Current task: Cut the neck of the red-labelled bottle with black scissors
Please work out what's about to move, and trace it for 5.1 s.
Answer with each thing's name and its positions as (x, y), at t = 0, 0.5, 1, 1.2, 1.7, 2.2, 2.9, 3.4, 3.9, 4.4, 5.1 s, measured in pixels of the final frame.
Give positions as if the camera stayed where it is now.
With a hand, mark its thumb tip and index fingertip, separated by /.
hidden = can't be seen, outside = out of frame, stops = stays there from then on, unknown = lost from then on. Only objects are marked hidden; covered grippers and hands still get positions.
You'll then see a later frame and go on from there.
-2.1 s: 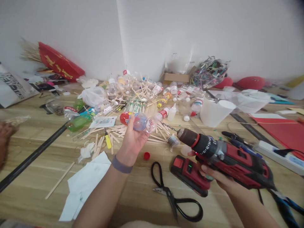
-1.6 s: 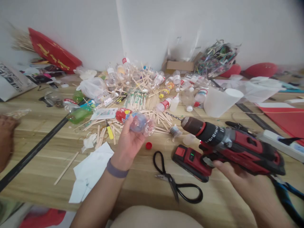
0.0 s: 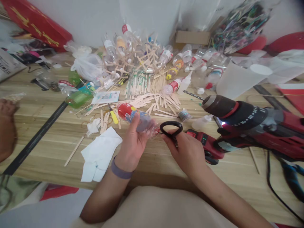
red-labelled plastic bottle: (138, 119) (139, 120) (138, 119) (138, 119) (140, 119) (135, 119) (132, 118) (123, 115) (124, 120) (115, 124) (114, 128)
black scissors: (171, 134) (175, 133) (177, 133) (177, 134) (179, 136) (174, 132) (168, 131) (165, 132) (163, 133) (175, 147) (173, 142)
left hand: (138, 113)/(144, 116) (137, 112)/(145, 115) (140, 115)/(145, 117) (139, 114)/(146, 118) (140, 114)/(147, 117) (134, 112)/(141, 115) (138, 112)/(141, 114) (135, 115)/(134, 112) (129, 116)/(137, 116) (138, 141)/(130, 117) (138, 144)/(130, 117)
right hand: (165, 134)/(170, 139) (166, 132)/(167, 131) (162, 133)/(169, 135) (162, 133)/(169, 137) (162, 134)/(166, 135) (163, 130)/(167, 128) (163, 129)/(166, 132) (156, 127)/(159, 135) (160, 130)/(157, 131) (158, 133)/(168, 144) (160, 134)/(168, 143)

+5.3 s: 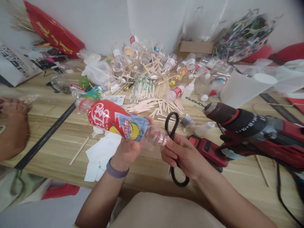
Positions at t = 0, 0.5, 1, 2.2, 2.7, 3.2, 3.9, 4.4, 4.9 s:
red-labelled plastic bottle: (122, 123) (128, 119) (121, 114) (128, 111) (127, 108) (130, 110) (134, 114) (134, 115) (135, 112)
black scissors: (173, 146) (174, 140) (173, 150) (170, 148) (170, 147) (176, 181) (172, 141) (169, 139) (172, 152)
left hand: (141, 141)/(139, 118) (146, 125)/(148, 119) (150, 140)/(150, 118) (156, 135)/(152, 118) (155, 135)/(150, 117) unknown
right hand: (164, 137)/(172, 149) (162, 135)/(165, 151) (163, 142)/(167, 154) (160, 139)/(169, 155) (159, 137)/(166, 154) (156, 145)/(164, 156) (159, 138)/(162, 150) (159, 139)/(160, 139) (160, 137)/(164, 152)

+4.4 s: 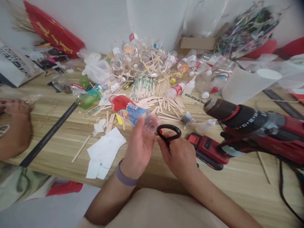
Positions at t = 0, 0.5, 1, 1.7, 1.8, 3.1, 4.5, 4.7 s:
red-labelled plastic bottle: (133, 113) (133, 110) (137, 116) (136, 117) (136, 118) (134, 118) (130, 144) (119, 142)
black scissors: (168, 137) (171, 149) (171, 135) (171, 136) (170, 136) (177, 137) (161, 139) (157, 137)
left hand: (142, 113)/(149, 116) (148, 120)/(156, 114) (142, 117)/(148, 117) (139, 115)/(148, 118) (139, 114)/(148, 118) (138, 118)/(149, 118) (120, 158)/(141, 151) (109, 154)/(132, 141)
right hand: (158, 136)/(160, 137) (159, 134)/(164, 150) (161, 134)/(162, 140) (162, 134)/(161, 134) (161, 134)/(161, 134) (162, 134)/(167, 145) (160, 128)/(168, 124) (180, 124)/(179, 132)

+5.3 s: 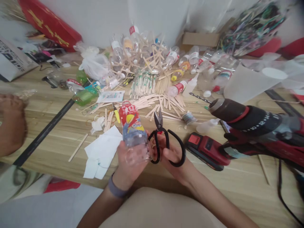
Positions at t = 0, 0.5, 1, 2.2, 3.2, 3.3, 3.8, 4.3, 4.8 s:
red-labelled plastic bottle: (133, 130) (127, 122) (131, 124) (136, 125) (138, 126) (138, 126) (139, 125) (141, 126) (144, 126)
black scissors: (162, 136) (174, 154) (172, 152) (173, 156) (178, 157) (178, 157) (179, 158) (179, 159) (182, 158)
left hand: (122, 139)/(144, 132) (123, 122)/(131, 125) (130, 123)/(134, 126) (132, 122)/(143, 123) (136, 124)/(146, 126) (137, 123)/(147, 127) (138, 125)/(150, 127) (140, 125)/(150, 127) (140, 123)/(149, 124)
right hand: (164, 149)/(155, 139) (172, 155)/(169, 146) (171, 151)/(169, 144) (174, 155)/(170, 148) (186, 157)/(176, 149) (188, 155)/(177, 148) (183, 158)/(177, 148) (182, 158)/(177, 152) (175, 163)/(174, 149)

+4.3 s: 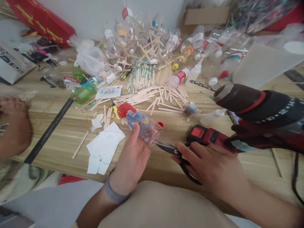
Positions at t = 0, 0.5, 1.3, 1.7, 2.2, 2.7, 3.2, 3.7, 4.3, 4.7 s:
red-labelled plastic bottle: (138, 122) (141, 121) (138, 119) (135, 114) (134, 111) (141, 114) (131, 116) (128, 121) (135, 119) (138, 117)
black scissors: (180, 155) (183, 154) (181, 153) (180, 148) (179, 145) (187, 148) (181, 145) (181, 146) (181, 144) (187, 153)
left hand: (136, 121)/(147, 123) (136, 118)/(145, 120) (137, 119)/(145, 119) (138, 117)/(146, 113) (142, 117)/(148, 111) (138, 115)/(147, 109) (141, 119)/(143, 112) (148, 126)/(145, 111) (142, 119)/(144, 111) (130, 109)/(144, 112)
right hand: (182, 154)/(178, 147) (176, 159)/(175, 145) (179, 153)/(179, 144) (177, 147)/(180, 141) (174, 143)/(180, 140) (176, 148)/(172, 153) (170, 149)/(177, 139) (171, 148)/(177, 141) (173, 142)/(179, 141) (178, 157)/(172, 153)

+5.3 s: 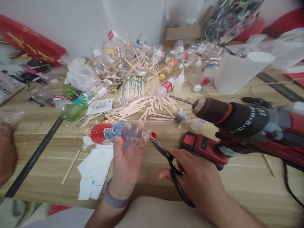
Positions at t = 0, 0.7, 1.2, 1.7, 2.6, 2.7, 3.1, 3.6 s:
red-labelled plastic bottle: (119, 133) (116, 144) (111, 150) (124, 138) (120, 140) (121, 140) (125, 135) (121, 138)
black scissors: (171, 162) (174, 163) (177, 169) (179, 170) (179, 160) stops
left hand: (117, 130)/(128, 126) (134, 149)/(132, 127) (136, 154)/(130, 127) (123, 144)/(132, 128) (128, 145)/(133, 128) (129, 145)/(134, 128) (125, 137)/(134, 127) (130, 138)/(134, 129)
right hand: (159, 173)/(167, 154) (159, 168)/(171, 156) (163, 172)/(175, 165) (166, 173)/(171, 167) (169, 165)/(177, 152) (170, 164)/(178, 152) (175, 158)/(177, 145) (176, 161)/(178, 147)

